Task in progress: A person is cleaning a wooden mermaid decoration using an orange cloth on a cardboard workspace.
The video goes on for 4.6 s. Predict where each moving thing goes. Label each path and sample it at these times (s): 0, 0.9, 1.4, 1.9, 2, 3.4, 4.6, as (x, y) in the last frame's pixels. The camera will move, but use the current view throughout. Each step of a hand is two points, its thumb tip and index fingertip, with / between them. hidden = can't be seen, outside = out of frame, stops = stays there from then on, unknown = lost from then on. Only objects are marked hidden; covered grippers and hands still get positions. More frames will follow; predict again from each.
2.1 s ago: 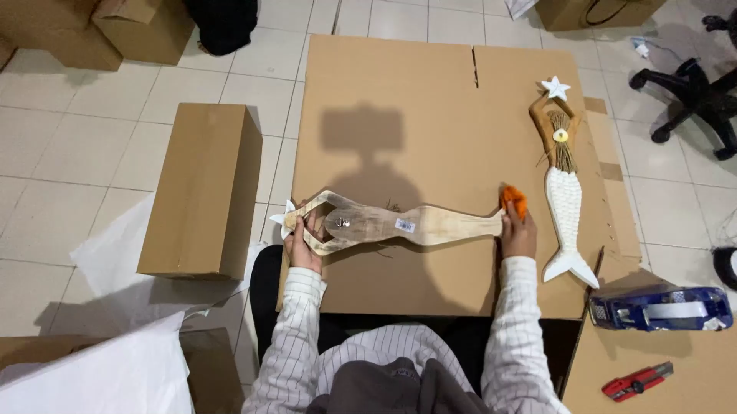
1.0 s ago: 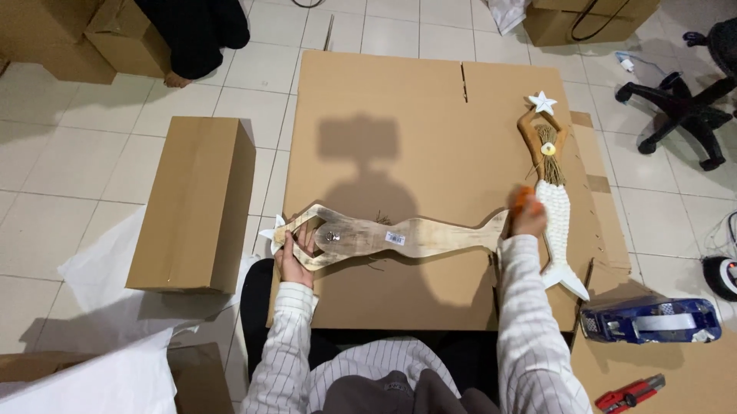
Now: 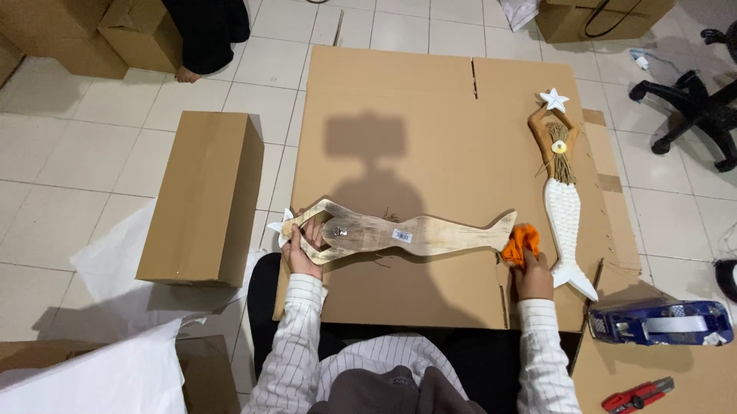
orange cloth: (521, 244) (419, 218) (396, 232) (488, 256) (482, 250) (500, 252) (306, 228)
left hand: (294, 221)/(291, 222) (297, 220)/(290, 221) (296, 218)/(292, 224) (295, 219)/(293, 223) (296, 220)/(293, 222) (299, 219)/(295, 222) (271, 232)/(292, 221)
right hand: (512, 265)/(523, 251) (413, 231)/(409, 216) (386, 252)/(390, 233) (496, 251)/(499, 242) (484, 247)/(487, 239) (512, 259)/(514, 242) (295, 256)/(284, 253)

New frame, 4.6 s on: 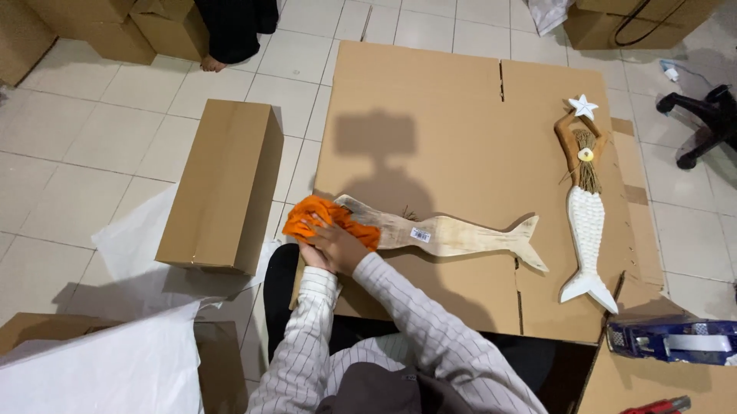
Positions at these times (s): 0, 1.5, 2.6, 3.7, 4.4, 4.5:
orange cloth: (325, 221) (462, 228) (488, 223) (386, 214) (432, 197) (392, 209)
left hand: (291, 222)/(311, 213) (292, 223)/(309, 206) (295, 225)/(302, 208) (300, 219)/(317, 208) (284, 236)/(321, 205) (283, 235)/(321, 204)
right hand: (312, 247)/(302, 243) (461, 248)/(460, 239) (476, 226)/(483, 231) (340, 219)/(342, 212) (426, 195)/(421, 202) (357, 210)/(353, 201)

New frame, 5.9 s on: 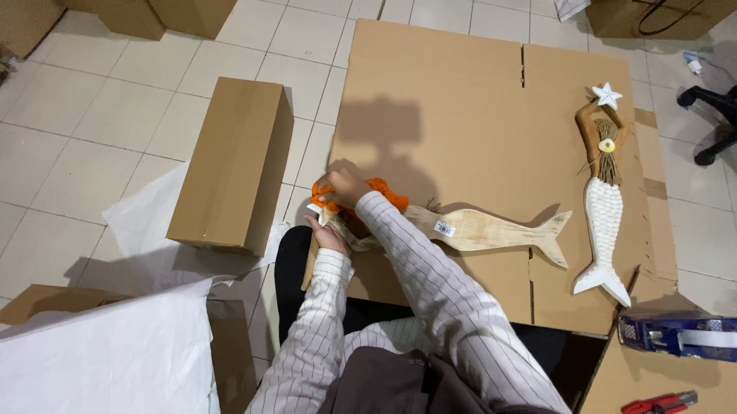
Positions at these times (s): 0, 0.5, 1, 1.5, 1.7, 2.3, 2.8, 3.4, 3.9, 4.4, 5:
wooden mermaid decoration: (443, 229) (445, 227) (447, 228) (452, 229) (452, 230) (451, 233) (458, 233) (450, 233) stops
orange cloth: (371, 192) (369, 191) (372, 195) (369, 203) (369, 204) (367, 205) (411, 222) (383, 213) (350, 242) (372, 206) (373, 220)
left hand: (302, 222)/(334, 209) (302, 230)/(330, 216) (297, 245)/(327, 210) (295, 220)/(330, 199) (303, 215)/(333, 200) (302, 212)/(333, 194) (306, 210)/(343, 189) (318, 207)/(330, 190) (321, 209)/(327, 195) stops
right hand: (316, 202)/(318, 191) (311, 213)/(306, 201) (314, 187)/(311, 181) (316, 235)/(317, 207) (321, 235)/(324, 216) (321, 235)/(320, 229) (450, 206)/(435, 196) (396, 233)/(375, 206) (352, 257)/(348, 249) (369, 214)/(371, 207) (366, 240)/(366, 239)

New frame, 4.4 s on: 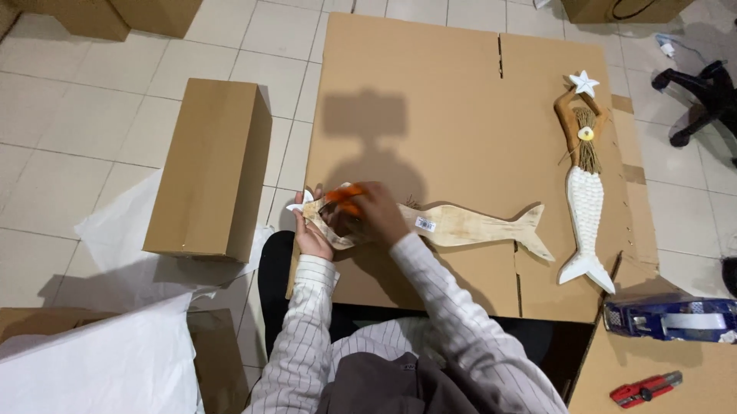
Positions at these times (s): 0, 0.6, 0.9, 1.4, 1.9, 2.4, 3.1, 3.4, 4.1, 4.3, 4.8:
orange cloth: (346, 199) (347, 213) (351, 209) (334, 210) (332, 228) (318, 209) (313, 212) (331, 213) (341, 211) (350, 215) (523, 230)
right hand: (342, 208)/(344, 201) (340, 234)/(341, 233) (347, 234)/(349, 232) (340, 240)/(337, 214) (333, 237)/(336, 230) (325, 228)/(326, 210) (319, 220)/(323, 218) (330, 218)/(336, 214) (343, 218)/(344, 204) (352, 233)/(354, 218) (525, 246)/(534, 234)

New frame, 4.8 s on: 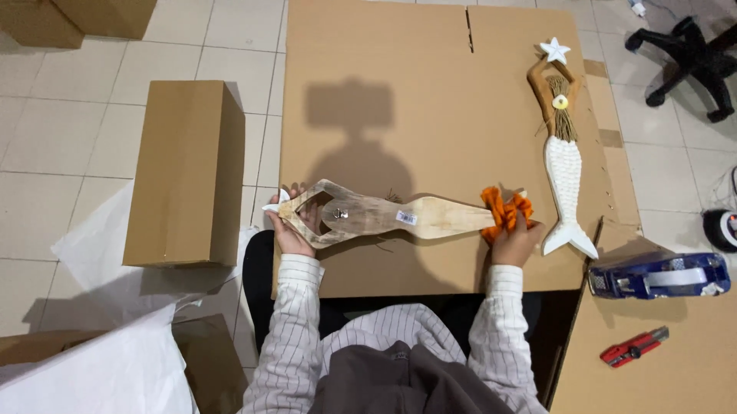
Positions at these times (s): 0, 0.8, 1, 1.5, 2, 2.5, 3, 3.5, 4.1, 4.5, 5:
orange cloth: (504, 209) (432, 211) (516, 223) (392, 209) (556, 242) (537, 236) (504, 206) (518, 185) (517, 212) (523, 217) (535, 244)
left hand: (264, 210)/(275, 197) (273, 204)/(279, 191) (270, 203)/(278, 191) (276, 197)/(284, 181) (271, 200)/(287, 183) (272, 201)/(276, 188) (273, 201)/(272, 190) (270, 200)/(280, 187) (270, 199)/(284, 184) (270, 200)/(271, 187) (270, 202)/(265, 189)
right hand: (507, 225)/(516, 212) (422, 233)/(423, 221) (510, 234)/(508, 222) (387, 234)/(376, 230) (547, 254)/(552, 239) (515, 257)/(527, 233) (487, 209)/(493, 202) (513, 182)/(520, 187) (498, 223)/(516, 212) (510, 213)/(521, 218) (524, 244)/(535, 242)

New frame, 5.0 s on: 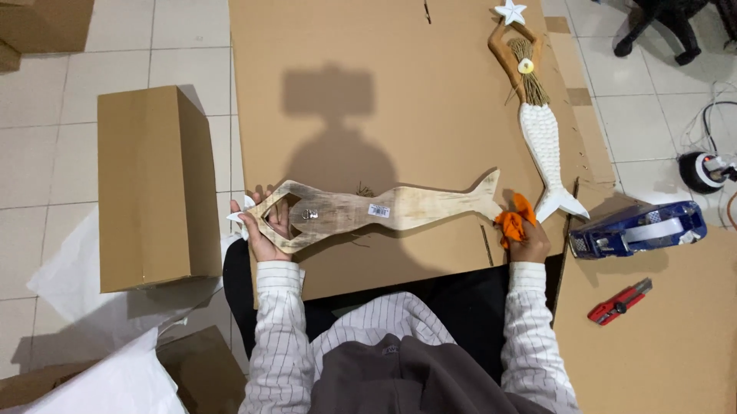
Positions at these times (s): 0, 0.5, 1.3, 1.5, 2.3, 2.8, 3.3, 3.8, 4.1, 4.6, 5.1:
wooden mermaid decoration: (377, 210) (383, 210) (390, 202) stops
orange cloth: (516, 220) (563, 222) (556, 185) (502, 176) (446, 188) (511, 177) (538, 170) (542, 179) (532, 186) (483, 149) (306, 195)
left hand: (238, 214)/(232, 202) (237, 225)/(229, 202) (255, 217)/(244, 210) (254, 216)/(242, 211) (253, 215)/(241, 210) (256, 215)/(246, 210) (256, 214)/(244, 209) (256, 213)/(245, 209) (252, 211)/(241, 208) (255, 214)/(247, 211) (257, 212)/(247, 207)
right hand: (506, 221)/(516, 218) (540, 221)/(555, 217) (541, 182)/(558, 180) (495, 167)/(497, 162) (453, 205)/(444, 184) (512, 186)/(518, 179) (550, 165)/(553, 165) (557, 169)/(556, 169) (548, 169)/(548, 182) (470, 158)/(488, 162) (322, 217)/(309, 196)

